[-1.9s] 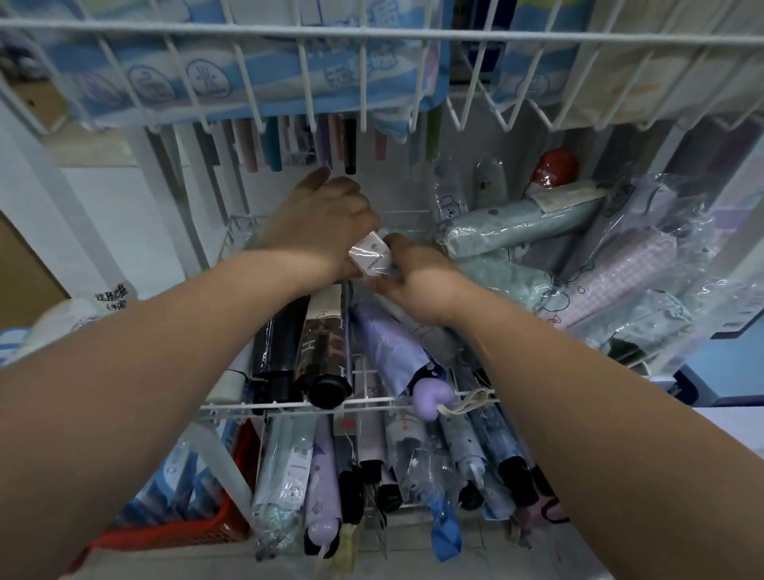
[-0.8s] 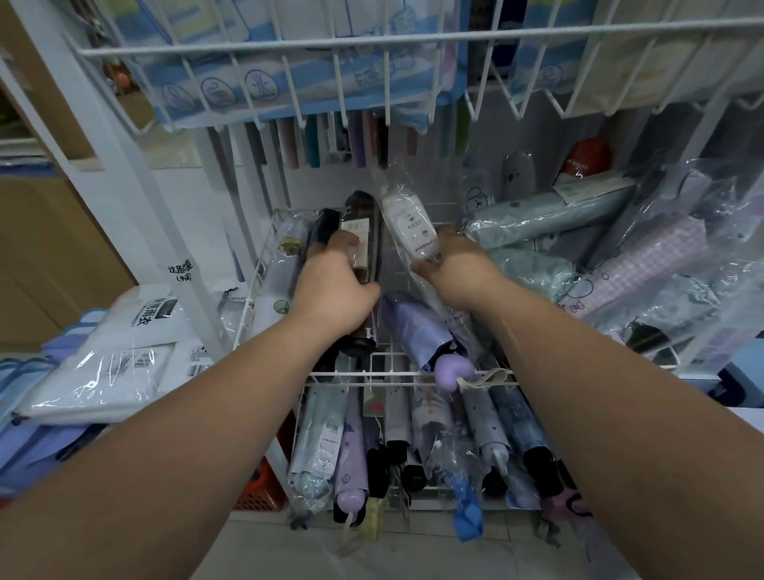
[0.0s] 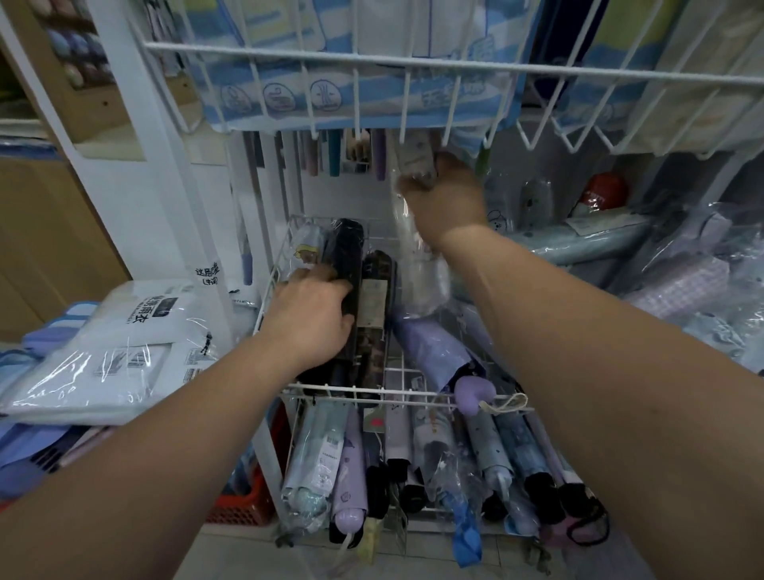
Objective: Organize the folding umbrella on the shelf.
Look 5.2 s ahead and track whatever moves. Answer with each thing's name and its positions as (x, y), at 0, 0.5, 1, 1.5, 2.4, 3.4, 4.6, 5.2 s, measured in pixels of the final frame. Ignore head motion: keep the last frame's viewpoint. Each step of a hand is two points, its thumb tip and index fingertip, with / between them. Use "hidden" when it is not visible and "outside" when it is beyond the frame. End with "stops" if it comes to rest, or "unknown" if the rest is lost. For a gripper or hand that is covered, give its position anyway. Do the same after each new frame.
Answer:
white wrapped umbrella with lettering: (419, 227) (385, 310) (366, 306) (381, 310) (392, 290) stops
purple umbrella with heart handle: (438, 355) (438, 355) (438, 355) (438, 355) (451, 330) (297, 277) (312, 293) (312, 293)
plain pale green wrapped umbrella: (530, 298) (530, 298) (530, 298) (530, 298) (530, 298) (530, 298) (469, 289) (479, 296)
grey-green printed wrapped umbrella: (573, 239) (573, 239) (573, 239) (573, 239) (573, 239) (573, 239) (565, 259) (582, 266)
left hand: (351, 312)/(347, 285) (399, 335)/(379, 275) (396, 344)/(374, 272) (401, 352)/(404, 267) (427, 335)/(442, 308) (305, 272)/(311, 270) (487, 306)/(487, 282) (473, 303)/(484, 254)
right hand: (401, 177)/(413, 175) (388, 287)/(377, 284) (381, 294)/(369, 280) (455, 310)/(451, 304) (455, 321)/(452, 289) (318, 322)/(307, 269) (520, 287)/(503, 244) (530, 300)/(516, 275)

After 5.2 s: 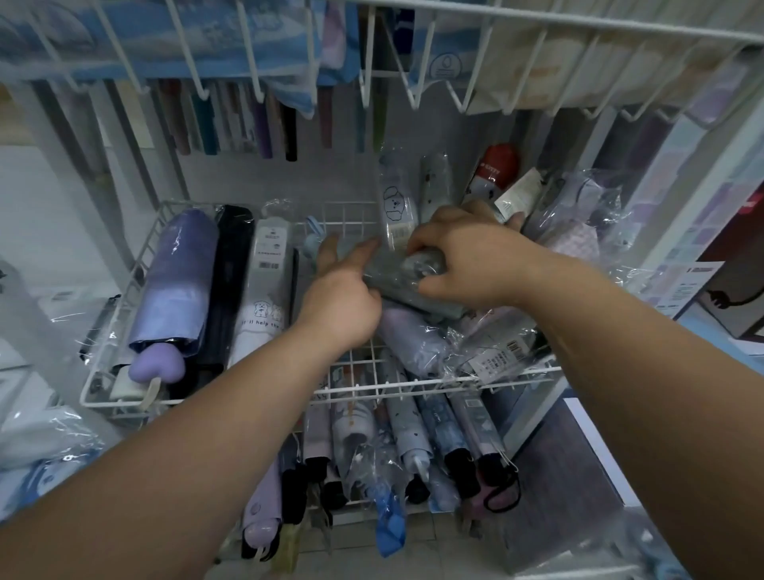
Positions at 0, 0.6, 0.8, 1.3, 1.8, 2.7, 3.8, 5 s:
plain pale green wrapped umbrella: (388, 277) (386, 274) (381, 271) (408, 227) (416, 234) (403, 250) (359, 304) (356, 324)
lavender-blue wrapped umbrella: (408, 335) (408, 335) (408, 335) (408, 335) (378, 316) (344, 296) (308, 308) (310, 283)
grey-green printed wrapped umbrella: (466, 239) (487, 244) (488, 240) (486, 244) (486, 244) (486, 244) (486, 244) (447, 294)
left hand: (368, 287)/(376, 233) (408, 275)/(416, 270) (402, 283)/(409, 272) (406, 275)/(424, 270) (368, 285)/(364, 263) (345, 296)/(350, 251) (329, 349)/(312, 293) (437, 307)/(411, 257)
right hand: (412, 279)/(404, 253) (432, 273)/(418, 261) (417, 262)/(417, 251) (400, 204)/(412, 185) (408, 224)/(432, 200) (394, 236)/(415, 221) (356, 275)/(376, 247) (435, 272)/(455, 252)

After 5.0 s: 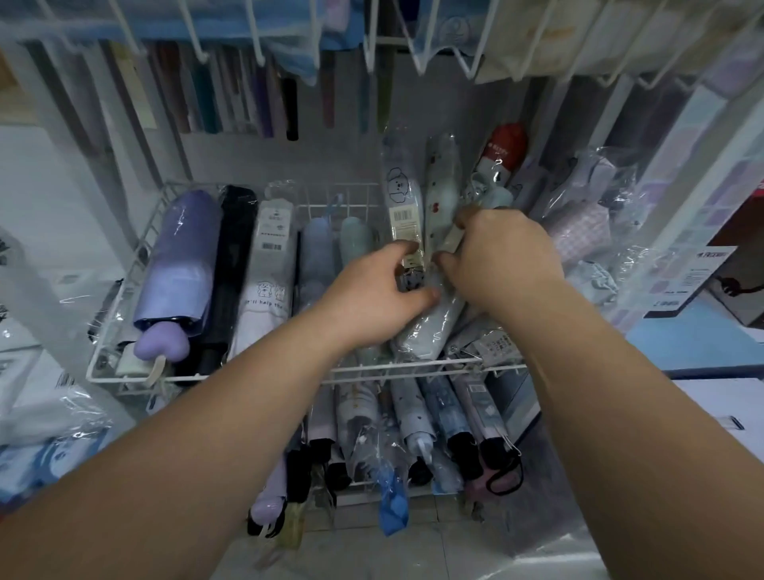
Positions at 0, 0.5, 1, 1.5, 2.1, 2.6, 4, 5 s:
grey-green printed wrapped umbrella: (454, 275) (432, 254) (331, 265) (314, 283) (312, 284) (308, 237) stops
mint wrapped umbrella with white handle: (579, 287) (579, 287) (579, 287) (579, 287) (579, 287) (580, 317) (307, 244) (220, 266)
left hand: (443, 288)/(417, 238) (441, 287)/(422, 226) (338, 282)/(318, 230) (311, 292)/(300, 259) (316, 290)/(306, 261) (528, 332)/(517, 272) (317, 238)/(303, 197) (481, 313)/(488, 257)
right hand: (442, 253)/(462, 233) (431, 235)/(451, 204) (319, 257)/(348, 204) (294, 269)/(321, 238) (331, 271)/(346, 247) (544, 260)/(564, 232) (316, 267)/(329, 218) (525, 286)/(547, 285)

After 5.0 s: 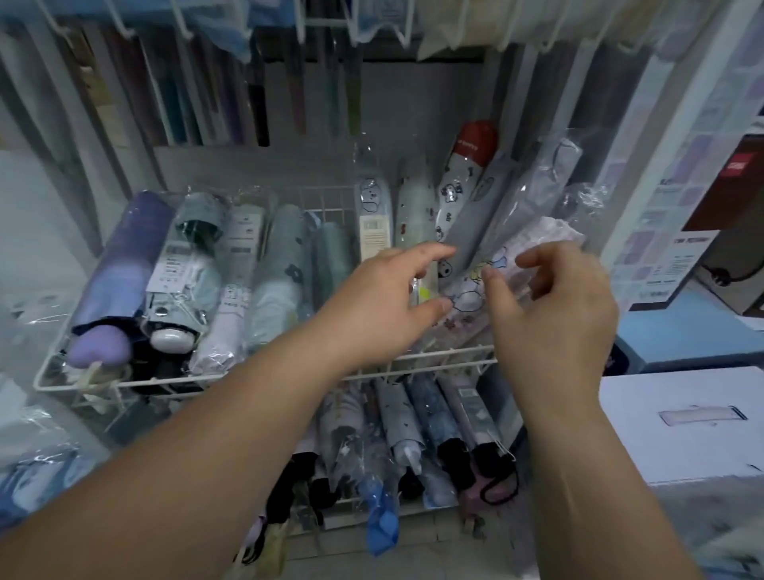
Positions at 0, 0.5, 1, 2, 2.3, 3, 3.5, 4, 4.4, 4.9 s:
pink checked wrapped umbrella: (507, 275) (495, 267) (461, 207) (324, 278) (318, 277) (323, 280) stops
pale blue dog-print umbrella: (374, 215) (374, 215) (374, 215) (374, 215) (374, 215) (374, 259) (375, 257) (389, 256) (388, 270) (387, 293)
cream cherry-print umbrella: (417, 221) (417, 221) (417, 221) (417, 221) (417, 221) (412, 273) (415, 264) (441, 256) (443, 257) (431, 263)
left hand: (451, 301)/(456, 244) (459, 316)/(471, 252) (427, 263)/(437, 203) (286, 294)/(290, 270) (288, 291)/(286, 273) (379, 275)/(383, 226) (383, 251)/(390, 213) (412, 251)/(410, 225) (408, 272)/(412, 243) (398, 297)/(388, 260)
right hand: (493, 269)/(517, 266) (465, 294)/(504, 262) (438, 256)/(485, 182) (311, 282)/(319, 252) (306, 279)/(312, 246) (387, 285)/(418, 218) (405, 283)/(417, 202) (434, 264)/(431, 191) (433, 262)/(437, 188) (421, 268)/(421, 197)

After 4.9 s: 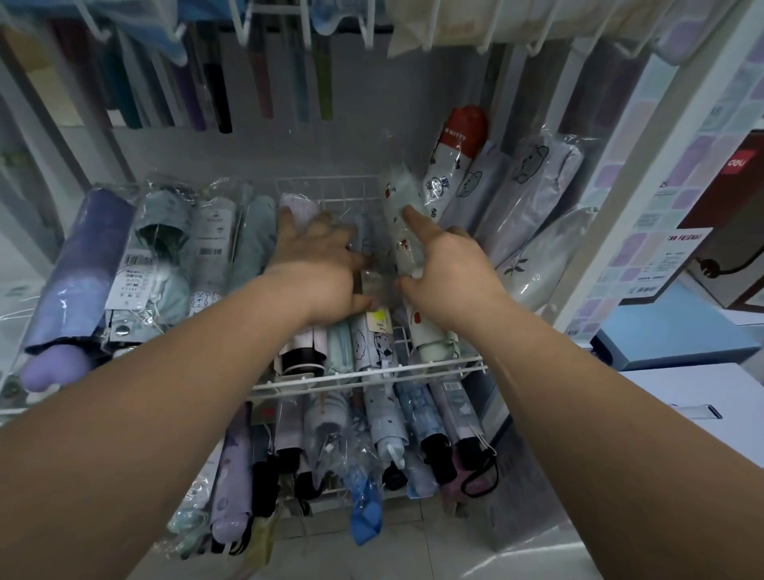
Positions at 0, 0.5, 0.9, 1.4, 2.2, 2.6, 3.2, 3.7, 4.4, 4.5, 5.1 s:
pink checked wrapped umbrella: (302, 283) (301, 284) (302, 284) (299, 283) (298, 286) (307, 267) stops
pale blue dog-print umbrella: (370, 299) (371, 312) (372, 326) (374, 346) stops
cream cherry-print umbrella: (417, 265) (374, 268) (359, 277) (343, 284) (348, 282) (346, 252) stops
white leaf-print umbrella: (540, 265) (540, 265) (540, 265) (540, 265) (540, 265) (540, 265) (522, 286) (523, 275) (406, 245) (363, 259) (254, 293)
left hand: (382, 301)/(373, 258) (326, 276)/(325, 240) (325, 303)/(317, 238) (328, 302)/(322, 244) (328, 310)/(321, 254) (447, 299)/(445, 237) (494, 323)/(506, 260) (491, 312)/(504, 234) (400, 220)/(383, 172) (360, 216)/(344, 173) (282, 253)/(283, 229)
right hand: (405, 272)/(407, 196) (357, 275)/(369, 207) (338, 296)/(352, 227) (328, 326)/(342, 254) (337, 283)/(343, 244) (486, 273)/(501, 250) (517, 320)/(547, 255) (509, 313)/(542, 255) (399, 280)/(413, 212) (356, 274)/(370, 210) (359, 253)/(364, 232)

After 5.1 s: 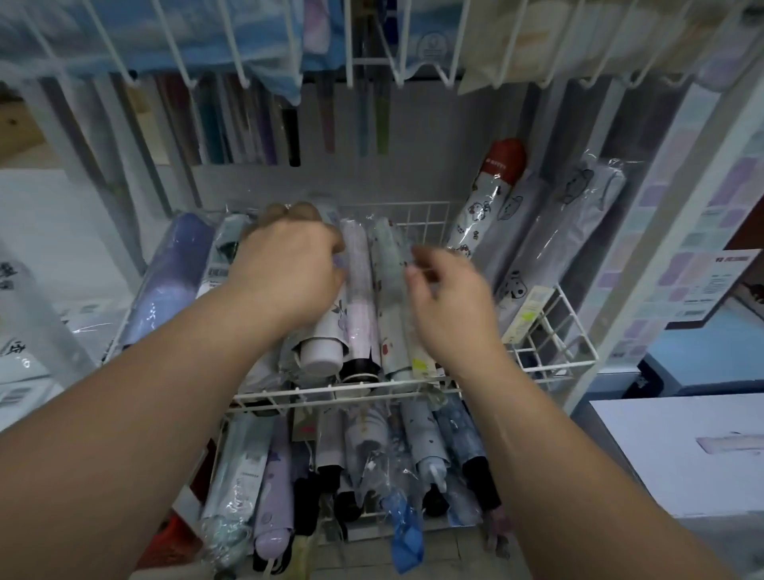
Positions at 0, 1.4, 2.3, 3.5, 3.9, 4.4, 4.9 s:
white leaf-print umbrella: (322, 299) (328, 242) stops
lilac cartoon umbrella with tag: (555, 245) (432, 260) (378, 295) (371, 288) stops
red and white Hello Kitty umbrella: (480, 209) (480, 209) (480, 209) (472, 229) (458, 287) (460, 314) (455, 311)
lilac cartoon umbrella in sleeve: (507, 233) (507, 233) (503, 253) (497, 263) (509, 277) (506, 293) (503, 297)
left hand: (340, 267)/(339, 247) (416, 220)/(409, 193) (409, 266)/(410, 237) (472, 255)/(484, 186) (468, 288)/(471, 219) (477, 328)/(477, 300) (465, 352)/(466, 305)
right hand: (410, 268)/(412, 250) (413, 247)/(427, 215) (484, 254)/(500, 234) (490, 264)/(526, 209) (512, 279)/(512, 220) (519, 292)/(493, 249) (509, 293)/(493, 267)

